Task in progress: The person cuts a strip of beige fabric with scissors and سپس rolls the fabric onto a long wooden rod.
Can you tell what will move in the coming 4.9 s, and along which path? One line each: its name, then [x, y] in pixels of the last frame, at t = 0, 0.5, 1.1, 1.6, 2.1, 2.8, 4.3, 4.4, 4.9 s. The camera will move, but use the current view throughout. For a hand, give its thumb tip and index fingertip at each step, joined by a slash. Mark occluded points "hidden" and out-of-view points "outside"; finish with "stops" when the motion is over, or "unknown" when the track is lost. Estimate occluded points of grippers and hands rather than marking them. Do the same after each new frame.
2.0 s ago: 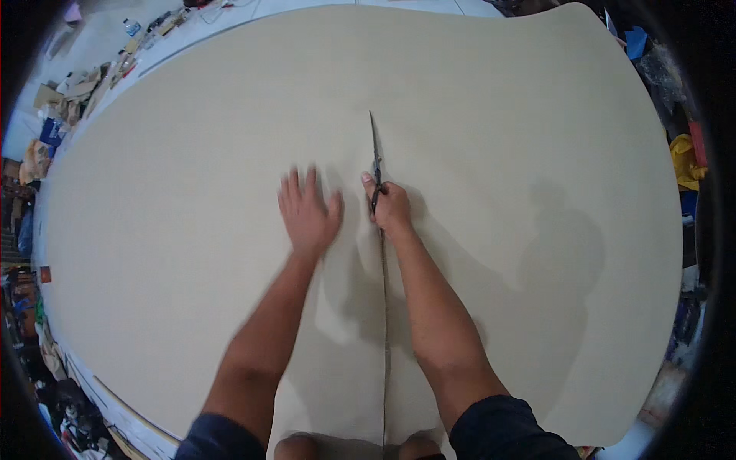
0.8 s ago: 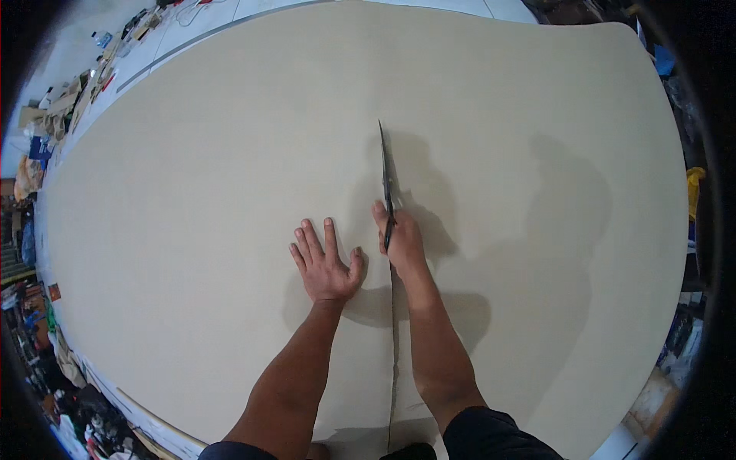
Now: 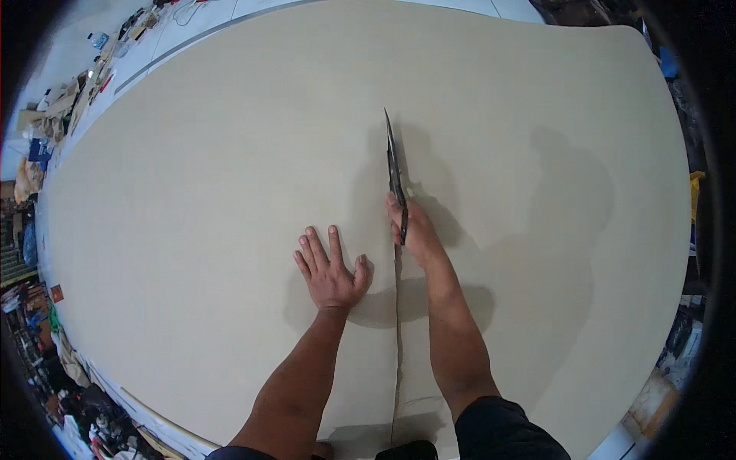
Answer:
black scissors: [394, 178] [384, 142] [376, 74] [370, 47] [361, 40] [368, 21] outside outside outside
left hand: [359, 259]/[328, 230] [357, 261]/[328, 231] [360, 263]/[330, 233] [365, 267]/[335, 238] [363, 269]/[333, 239] [363, 271]/[333, 240] [261, 417]/[257, 410] [242, 409]/[238, 403] [262, 440]/[260, 433]
right hand: [387, 199]/[391, 219] [375, 162]/[386, 185] [370, 90]/[382, 118] [367, 61]/[379, 87] [359, 46]/[373, 72] [364, 30]/[374, 56] [444, 459]/outside [442, 459]/outside [438, 458]/[442, 457]

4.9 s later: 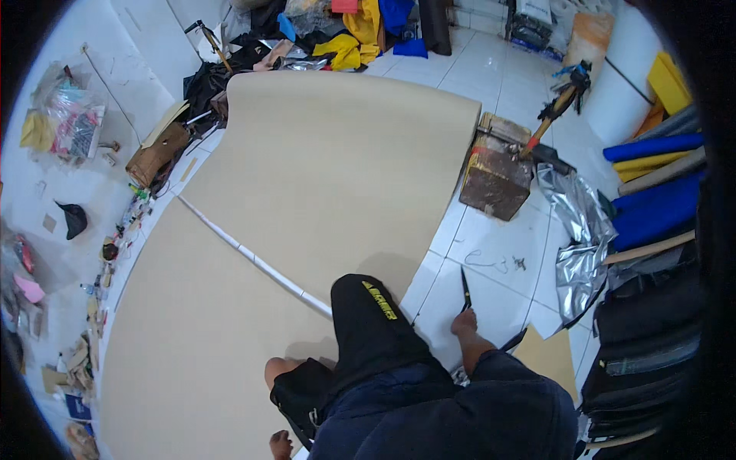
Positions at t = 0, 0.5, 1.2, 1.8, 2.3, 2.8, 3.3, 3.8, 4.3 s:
black scissors: [466, 292] [449, 283] [424, 263] [424, 263] [424, 263] [424, 263] [424, 263] [424, 263] hidden
long beige fabric sheet: [339, 178] [339, 178] [350, 179] [296, 124] [247, 125] [242, 125] [199, 146] [203, 260] [181, 406]
left hand: [281, 429]/[283, 429] [268, 408]/[266, 410] [298, 409]/[290, 409] [322, 367]/[310, 362] [276, 137]/[246, 142] outside unknown
right hand: [461, 317]/[469, 314] [466, 307]/[472, 304] [393, 284]/[393, 274] [366, 86]/[372, 104] [249, 95]/[258, 118] [214, 135]/[224, 145] [115, 290]/[131, 285] [70, 379]/[76, 368] unknown

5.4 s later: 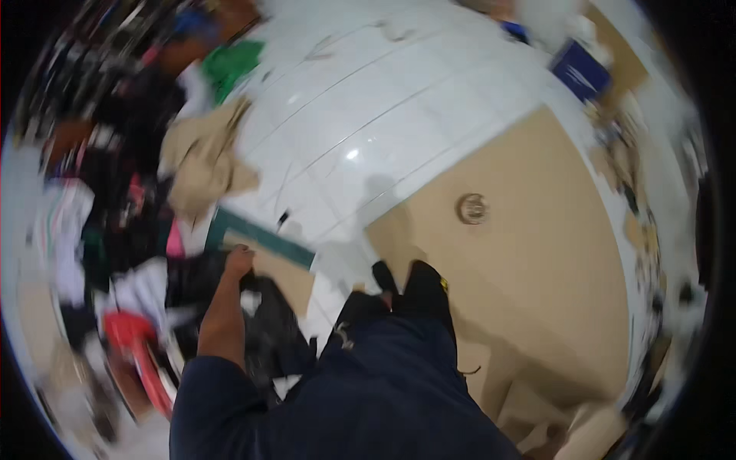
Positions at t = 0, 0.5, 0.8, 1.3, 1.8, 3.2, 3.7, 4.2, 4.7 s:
long beige fabric sheet: [558, 423] [619, 380] [656, 332] [666, 264] [555, 225] [491, 291] [544, 226] [537, 243] [555, 207]
left hand: [258, 258]/[253, 254] [324, 85]/[323, 88] [407, 58]/[406, 61] [477, 64]/[475, 64] [510, 164]/[523, 175] [495, 246]/[494, 244] [566, 150]/[564, 149] [551, 156]/[548, 164] [567, 117]/[568, 118]
right hand: [561, 411]/[568, 410] [564, 368]/[561, 381] [603, 269]/[595, 281] [588, 188]/[583, 195] [516, 194]/[506, 197] [387, 249]/[383, 248] [405, 255]/[403, 258] [388, 262]/[385, 260] [393, 250]/[391, 254]

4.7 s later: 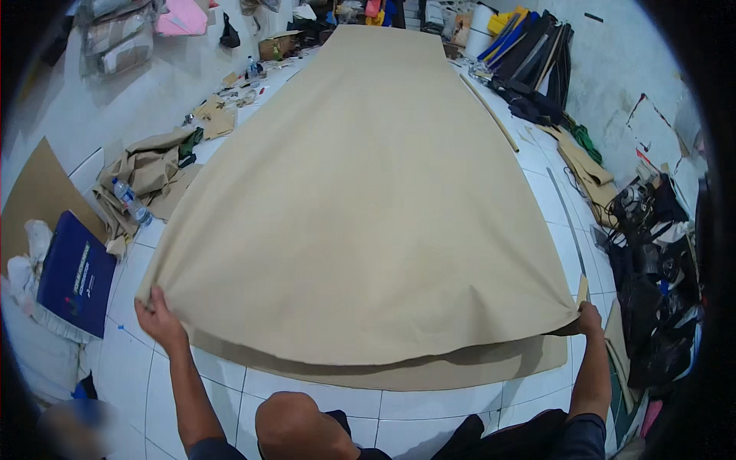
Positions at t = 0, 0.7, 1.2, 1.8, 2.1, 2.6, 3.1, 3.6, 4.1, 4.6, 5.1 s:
long beige fabric sheet: [374, 190] [386, 192] [406, 202] [404, 188] [408, 198] [403, 203] [390, 193] [405, 211] [410, 236] [412, 221] [423, 210]
round red metal can: [459, 310] [459, 310] [459, 310] [459, 310] [459, 310] [459, 310] [459, 310] [456, 315] [440, 406] [437, 415] [437, 415]
left hand: [152, 286]/[152, 285] [140, 285]/[124, 282] [249, 321]/[267, 321] [295, 314]/[304, 321] [291, 314]/[296, 317] [288, 324]/[297, 328] [299, 317]/[307, 326] [298, 323]/[307, 336] [296, 326]/[300, 332] [288, 322]/[294, 330] [248, 305]/[253, 309]
right hand: [575, 319]/[581, 313] [557, 321]/[561, 319] [564, 338]/[572, 332] [482, 349]/[483, 332] [484, 339]/[500, 316] [490, 327]/[497, 312] [510, 276]/[521, 261] [456, 304]/[460, 286] [442, 410]/[444, 391] [489, 343]/[496, 347] [546, 302]/[541, 303]

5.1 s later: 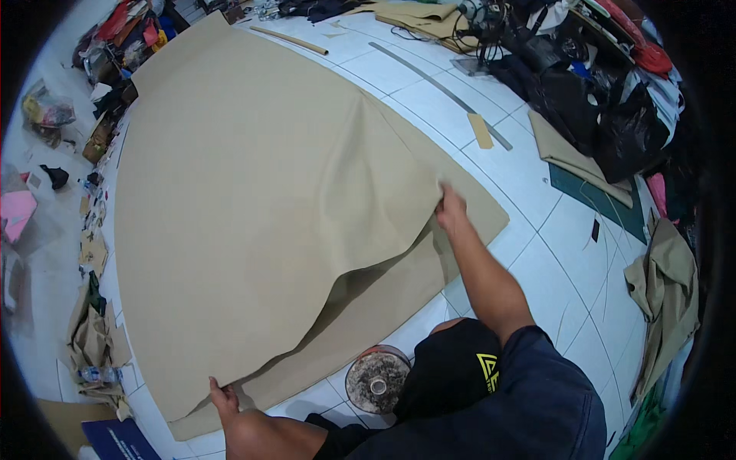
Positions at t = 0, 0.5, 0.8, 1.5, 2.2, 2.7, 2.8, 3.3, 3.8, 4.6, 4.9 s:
long beige fabric sheet: [253, 195] [302, 196] [302, 195] [315, 204] [323, 272] [265, 297] [259, 287] [223, 277] [272, 200] stops
round red metal can: [378, 379] [378, 379] [378, 379] [378, 379] [378, 379] [378, 379] [378, 379] [378, 379] [379, 380] [326, 328] [323, 310]
left hand: [206, 373]/[214, 372] [223, 379]/[231, 378] [240, 379]/[248, 382] [243, 342]/[251, 343] [248, 401]/[255, 401] [252, 404]/[253, 404] [250, 396]/[252, 396] [220, 418]/[226, 422] [265, 382]/[241, 379] [263, 385]/[239, 382] [247, 373]/[231, 367]
right hand: [442, 180]/[439, 183] [517, 171]/[524, 180] [510, 211]/[513, 216] [512, 216]/[516, 226] [436, 277]/[435, 253] [418, 307]/[409, 287] [433, 303]/[425, 280] [427, 303]/[420, 279] [418, 384]/[405, 367] [350, 334]/[354, 318] [346, 331]/[335, 310]

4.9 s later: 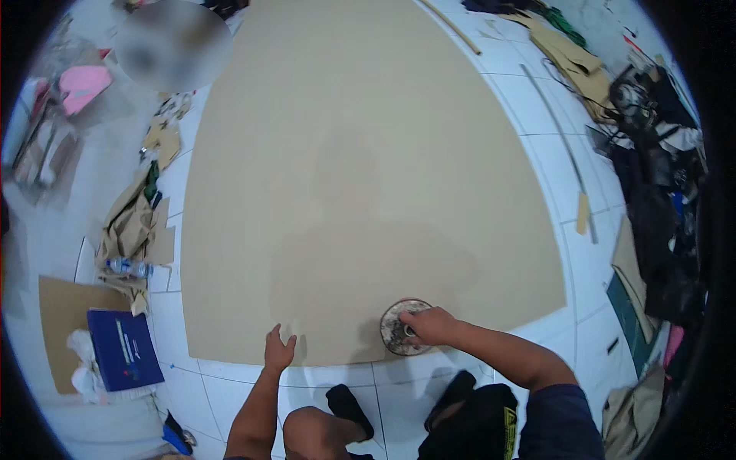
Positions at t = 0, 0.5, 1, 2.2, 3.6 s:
round red metal can: [407, 327] [420, 336] [420, 336] hidden hidden
left hand: [295, 337]/[278, 324] outside [520, 262]/[494, 267] outside outside
right hand: [409, 342]/[407, 321] outside [586, 433]/[577, 447] [657, 150]/[658, 155] [529, 2]/[531, 2]

